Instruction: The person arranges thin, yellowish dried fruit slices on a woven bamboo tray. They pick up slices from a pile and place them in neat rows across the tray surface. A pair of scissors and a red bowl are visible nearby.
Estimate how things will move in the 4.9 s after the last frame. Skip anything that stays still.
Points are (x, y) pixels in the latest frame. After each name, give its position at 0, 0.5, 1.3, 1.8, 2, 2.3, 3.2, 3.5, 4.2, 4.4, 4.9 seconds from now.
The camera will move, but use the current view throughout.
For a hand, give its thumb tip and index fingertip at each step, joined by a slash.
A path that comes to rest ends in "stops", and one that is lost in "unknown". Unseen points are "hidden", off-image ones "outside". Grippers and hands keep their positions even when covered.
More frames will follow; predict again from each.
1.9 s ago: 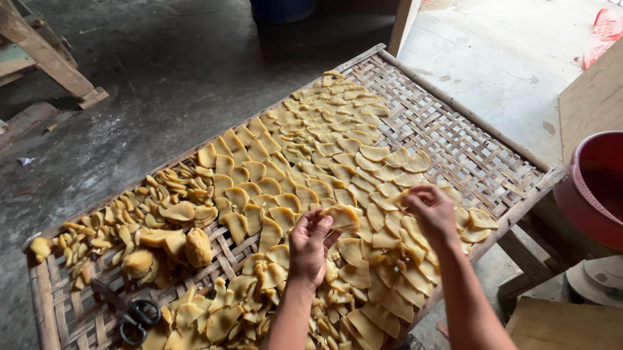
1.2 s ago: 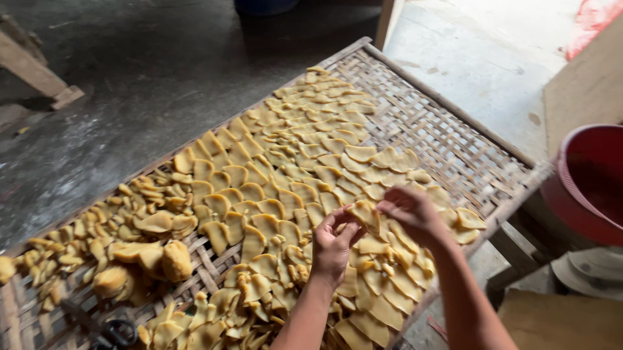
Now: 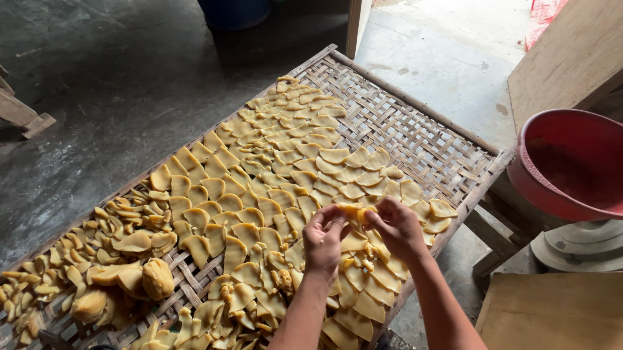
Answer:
small stack of yellow slices: (354, 214) (319, 208) (324, 206) (339, 213) (340, 214) (343, 220) (341, 206) (366, 211) (372, 222) (372, 220) (347, 210)
thin yellow fruit slice: hidden hidden hidden hidden hidden hidden (417, 189) (413, 169) stops
left hand: (343, 213)/(343, 207) (305, 210)/(304, 209) (325, 207)/(321, 206) (333, 216)/(334, 212) (337, 217)/(337, 215) (333, 215)/(338, 215) (315, 204)/(326, 203) (349, 210)/(350, 208) (371, 223)/(374, 217) (365, 214)/(371, 216) (323, 213)/(327, 210)
right hand: (369, 214)/(372, 214) (421, 160)/(416, 163) (350, 225)/(347, 207) (342, 220)/(344, 213) (345, 220)/(347, 214) (350, 219)/(347, 217) (434, 175)/(427, 181) (414, 161)/(413, 165) (378, 224)/(379, 219) (384, 217)/(379, 216) (436, 194)/(423, 191)

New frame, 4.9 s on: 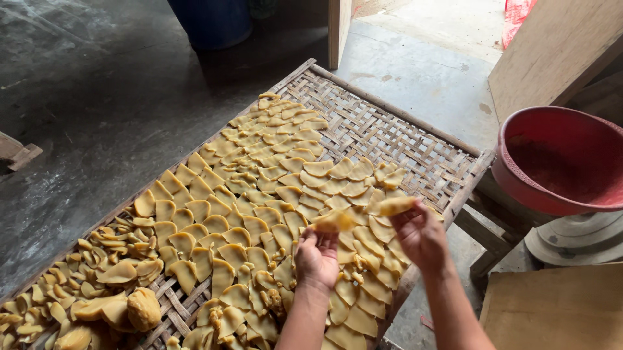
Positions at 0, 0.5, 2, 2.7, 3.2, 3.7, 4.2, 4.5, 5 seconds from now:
small stack of yellow slices: (333, 223) (343, 229) hidden hidden hidden hidden hidden hidden hidden
thick stack of yellow slices: (143, 309) (143, 309) (143, 309) (137, 295) (134, 333) outside outside outside outside
thin yellow fruit slice: (395, 205) (414, 181) hidden hidden hidden hidden hidden hidden hidden
left hand: (309, 228)/(312, 224) (323, 225)/(327, 226) (293, 239)/(289, 232) (127, 344)/(110, 340) outside/(107, 334) outside outside/(131, 349) outside/(128, 349) outside
right hand: (420, 201)/(407, 199) (408, 188)/(424, 171) (303, 233)/(304, 226) (130, 318)/(129, 279) outside/(131, 320) outside (161, 338)/(170, 342) (169, 307)/(187, 306) outside

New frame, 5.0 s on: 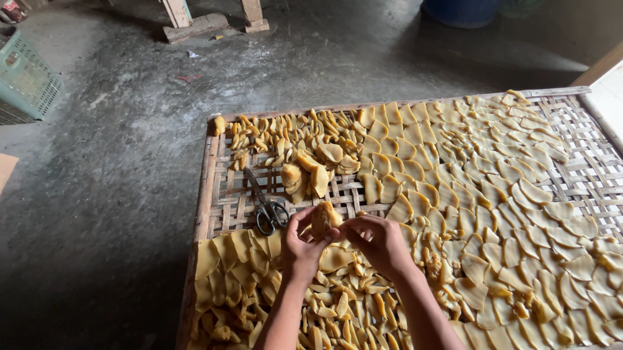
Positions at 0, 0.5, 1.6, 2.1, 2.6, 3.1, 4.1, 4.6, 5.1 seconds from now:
thick stack of yellow slices: (325, 221) (344, 228) (360, 239) (490, 228) (527, 207) (520, 197) (522, 212) (526, 218) (527, 220)
thin yellow fruit slice: hidden hidden hidden (501, 224) (560, 200) (535, 187) (550, 185) stops
left hand: (338, 235)/(318, 212) (351, 243)/(341, 218) (342, 236)/(353, 223) (475, 225)/(476, 211) (507, 203)/(506, 191) (506, 201)/(488, 184) (510, 221)/(496, 204) (505, 217)/(496, 207) (517, 231)/(508, 214)
right hand: (345, 232)/(341, 224) (350, 244)/(354, 243) (383, 233)/(376, 222) (495, 228)/(491, 225) (557, 198)/(555, 206) (534, 188)/(542, 183) (524, 222)/(514, 227) (527, 224)/(518, 227) (522, 231)/(519, 236)

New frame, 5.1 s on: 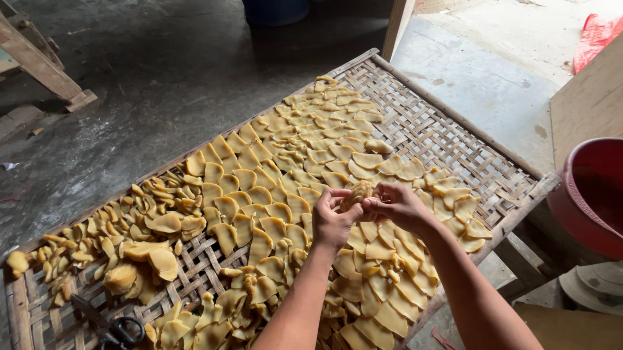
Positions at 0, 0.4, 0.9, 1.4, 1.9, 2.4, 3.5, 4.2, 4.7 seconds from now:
thick stack of yellow slices: (358, 195) (355, 202) (332, 200) (342, 196) (348, 197) (352, 212) (350, 199) (358, 217) (360, 221)
thin yellow fruit slice: hidden hidden (403, 169) (393, 152) stops
thin yellow fruit slice: hidden hidden hidden hidden hidden (377, 198) (421, 155) stops
left hand: (361, 206)/(349, 193) (342, 204)/(338, 196) (322, 202)/(319, 196) (339, 199)/(331, 192) (352, 207)/(341, 195) (344, 214)/(343, 203) (356, 212)/(344, 198) (361, 226)/(350, 210) (359, 226)/(351, 212)
right hand: (367, 202)/(370, 205) (375, 198)/(369, 190) (408, 158)/(401, 162) (387, 152)/(393, 134) (360, 213)/(362, 210) (391, 183)/(386, 185) (367, 213)/(365, 212) (373, 234)/(371, 230) (371, 244)/(371, 231)

